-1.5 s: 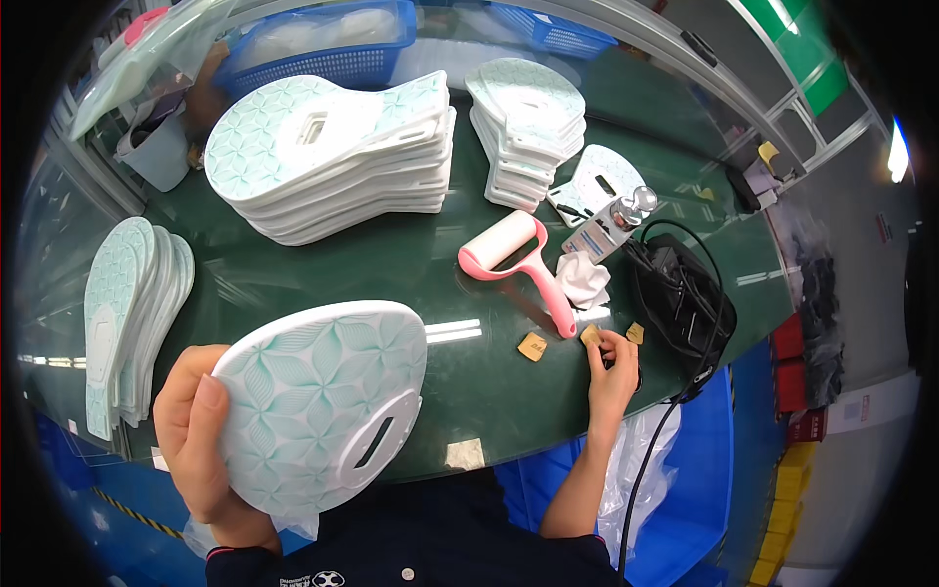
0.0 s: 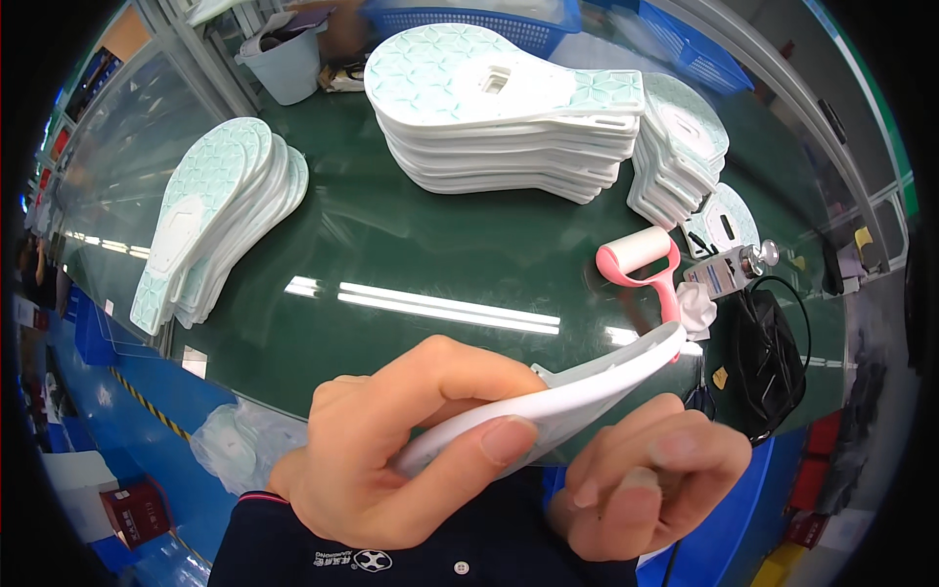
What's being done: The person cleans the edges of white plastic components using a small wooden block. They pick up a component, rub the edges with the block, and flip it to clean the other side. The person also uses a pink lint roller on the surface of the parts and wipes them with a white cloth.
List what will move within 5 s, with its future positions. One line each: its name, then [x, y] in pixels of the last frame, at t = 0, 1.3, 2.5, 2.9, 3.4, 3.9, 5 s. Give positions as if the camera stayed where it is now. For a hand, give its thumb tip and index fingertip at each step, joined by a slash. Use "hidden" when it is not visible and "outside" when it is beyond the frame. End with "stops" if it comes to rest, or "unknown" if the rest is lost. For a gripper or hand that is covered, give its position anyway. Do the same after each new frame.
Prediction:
white paddle-shaped plastic component with teal pattern: [550, 411] [573, 421] [570, 417] [572, 421] [565, 419] [554, 436] [597, 310]
small tan sanding piece with printed letters: [657, 478] [637, 493] [645, 484] [640, 484] [701, 384] [713, 357] hidden
left hand: [511, 422]/[504, 389] [536, 452]/[539, 414] [539, 438]/[531, 414] [538, 444]/[538, 411] [536, 420]/[538, 401] [503, 414]/[519, 404] [481, 460]/[479, 310]
right hand: [622, 493]/[656, 445] [584, 457]/[666, 452] [572, 453]/[642, 454] [569, 451]/[646, 449] [717, 438]/[751, 401] [727, 353]/[737, 343] [693, 386]/[672, 316]

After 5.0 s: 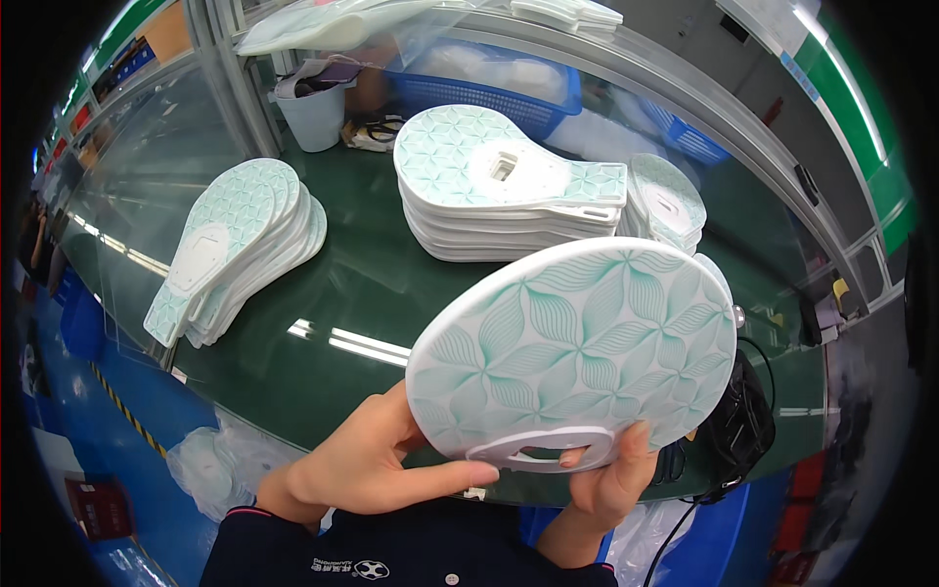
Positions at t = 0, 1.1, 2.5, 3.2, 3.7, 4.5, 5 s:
white paddle-shaped plastic component with teal pattern: [572, 367] [567, 389] [570, 380] [568, 377] [562, 382] [561, 385] [562, 395]
left hand: [482, 473]/[486, 363] [304, 368]/[467, 374] [329, 363]/[478, 364] [332, 364]/[461, 354] [321, 369]/[440, 361] [374, 436]/[459, 367] [397, 361]/[453, 351]
right hand: [650, 427]/[635, 373] [724, 439]/[684, 378] [733, 465]/[672, 374] [717, 445]/[698, 373] [710, 443]/[690, 373] [708, 442]/[691, 376] [697, 445]/[680, 379]

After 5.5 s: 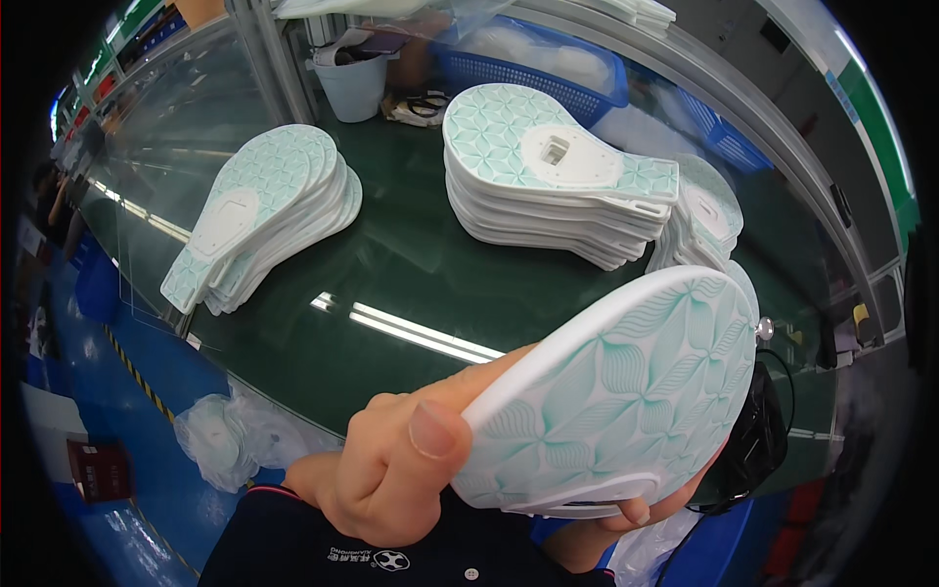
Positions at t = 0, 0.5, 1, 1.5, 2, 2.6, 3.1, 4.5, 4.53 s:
white paddle-shaped plastic component with teal pattern: [609, 404] [554, 360] [562, 368] [601, 390] [612, 410] [614, 415] [550, 358] [529, 376] [531, 377]
small tan sanding piece with dark back: hidden hidden [633, 413] [680, 432] [640, 506] [633, 508] [688, 418] [701, 432] [704, 434]
left hand: [462, 432]/[533, 367] [452, 330]/[480, 311] [470, 332]/[490, 315] [521, 390]/[528, 372] [536, 453]/[543, 405] [542, 464]/[552, 415] [449, 340]/[471, 336] [456, 336]/[469, 333] [459, 336]/[471, 333]
right hand: [724, 445]/[712, 381] [669, 405]/[658, 380] [631, 422]/[652, 419] [683, 432]/[687, 422] [563, 487]/[627, 466] [568, 477]/[630, 472] [696, 385]/[675, 387] [705, 435]/[712, 422] [708, 441]/[718, 430]

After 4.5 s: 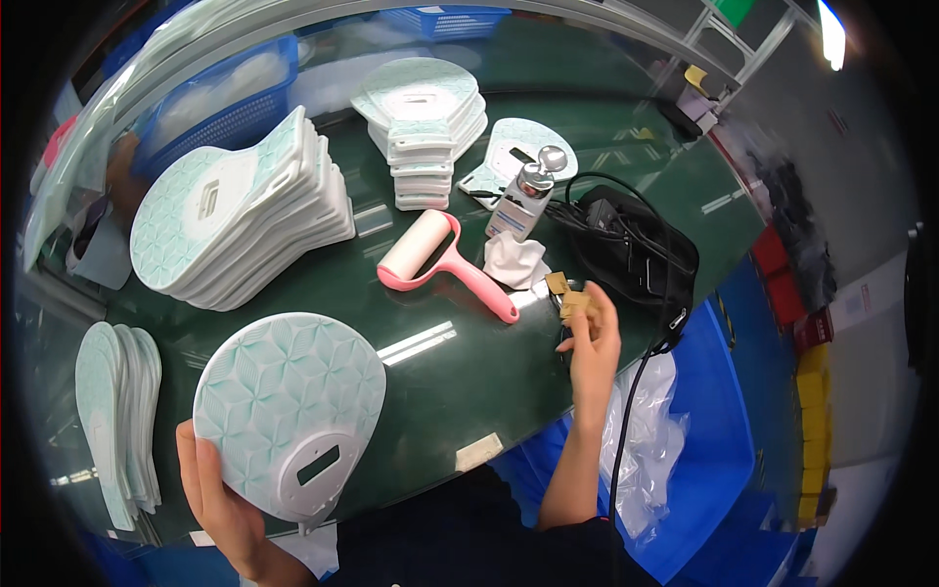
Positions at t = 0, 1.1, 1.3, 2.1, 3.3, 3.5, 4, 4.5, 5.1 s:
white paddle-shaped plastic component with teal pattern: [291, 418] [293, 426] [290, 428] [280, 417] [234, 454] [233, 447] [228, 458] [228, 455] [236, 436]
small tan sanding piece with printed letters: [556, 282] hidden hidden [532, 317] [237, 518] [228, 508] [224, 523] [235, 526] [255, 524]
left hand: [200, 438]/[214, 425] [207, 452]/[222, 434] [206, 456]/[221, 436] [205, 451]/[222, 431] [198, 493]/[212, 458] [199, 489]/[213, 452] [208, 509]/[216, 465] [215, 515]/[221, 471] [191, 480]/[237, 464]
right hand: [583, 310]/[590, 289] [566, 285]/[573, 276] [577, 289]/[579, 276] [552, 317]/[558, 307] [294, 507]/[279, 480] [292, 490]/[268, 467] [267, 518]/[279, 475] [265, 516]/[279, 488] [289, 505]/[301, 461]

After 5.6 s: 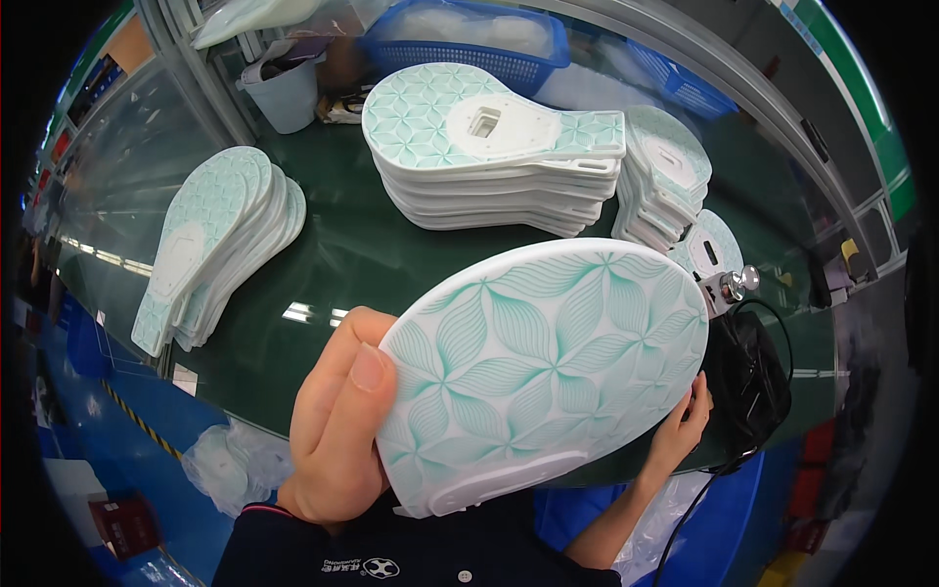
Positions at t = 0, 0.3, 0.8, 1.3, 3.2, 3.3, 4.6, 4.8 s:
white paddle-shaped plastic component with teal pattern: [540, 379] [523, 375] [490, 367] [531, 373] [499, 357] [502, 351] [622, 290] [628, 292]
left hand: [362, 352]/[417, 346] [333, 355]/[393, 343] [306, 354]/[377, 337] [360, 412]/[407, 324] [185, 392]/[305, 316] [183, 387]/[299, 309] [296, 523]/[514, 431] [331, 526]/[498, 398]
right hand: [696, 389]/[709, 377] [613, 441]/[609, 448] [591, 532]/[587, 503] [624, 493]/[576, 385] [557, 491]/[541, 413] [558, 493]/[539, 416] [814, 232]/[715, 120] [775, 256]/[696, 144]

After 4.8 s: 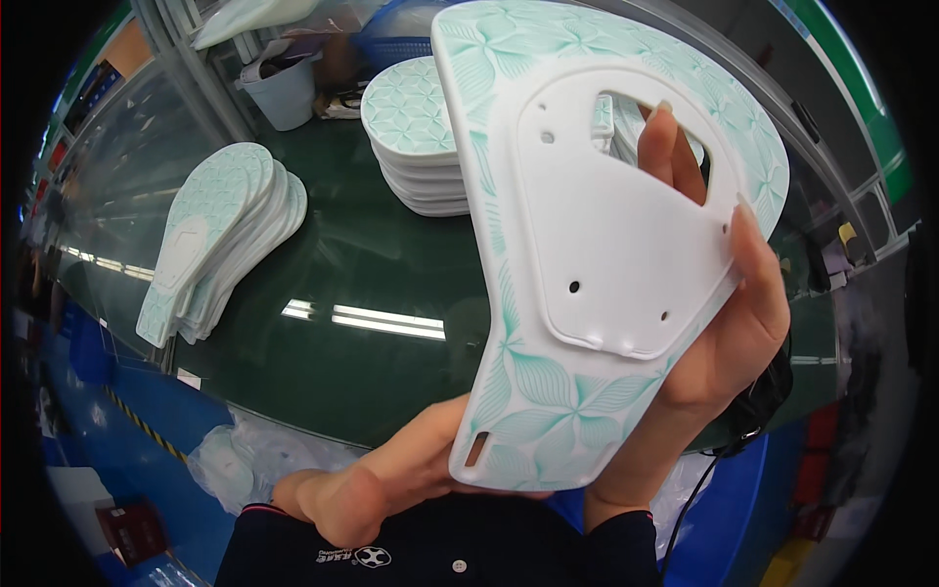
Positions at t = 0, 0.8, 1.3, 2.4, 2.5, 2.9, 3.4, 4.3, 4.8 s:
white paddle-shaped plastic component with teal pattern: [613, 242] [374, 305] [383, 329] [455, 296] [444, 302] [459, 319] [458, 320] [523, 324] [526, 351]
left hand: [337, 471]/[500, 360] [313, 294]/[396, 256] [220, 345]/[332, 291] [393, 306]/[383, 297] [372, 310]/[362, 291] [417, 471]/[410, 462] [536, 443]/[513, 389] [368, 448]/[376, 429] [476, 432]/[460, 356]
right hand: [754, 213]/[675, 118] [449, 413]/[439, 360] [580, 437]/[541, 335] [520, 331]/[500, 318] [514, 333]/[491, 317] [532, 324]/[502, 308] [564, 357]/[509, 331] [609, 364]/[570, 321] [595, 426]/[586, 348]

